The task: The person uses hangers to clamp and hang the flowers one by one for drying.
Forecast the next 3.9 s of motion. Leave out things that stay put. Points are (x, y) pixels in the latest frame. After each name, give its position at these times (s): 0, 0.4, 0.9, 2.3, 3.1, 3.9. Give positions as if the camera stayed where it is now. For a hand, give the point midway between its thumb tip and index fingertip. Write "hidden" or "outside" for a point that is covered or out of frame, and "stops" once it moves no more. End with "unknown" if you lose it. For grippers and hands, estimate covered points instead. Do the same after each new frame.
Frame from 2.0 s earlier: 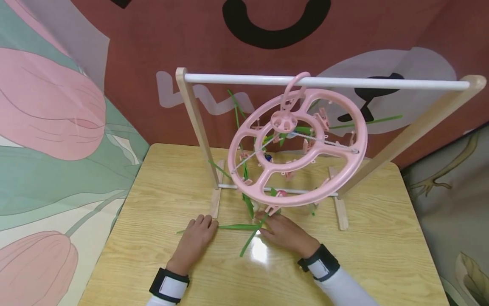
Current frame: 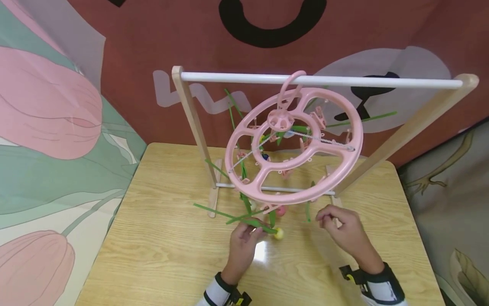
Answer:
yellow artificial tulip with green stem: (246, 219) (249, 235) (260, 254) (264, 212) (248, 207) (258, 202)
pink round clip hanger: (290, 144) (290, 144) (291, 144) (271, 149) (269, 147) (276, 145)
left hand: (265, 227) (271, 235) (283, 246) (296, 224) (298, 212) (292, 214)
right hand: (321, 216) (358, 156) (340, 139) (318, 196) (306, 211) (315, 195)

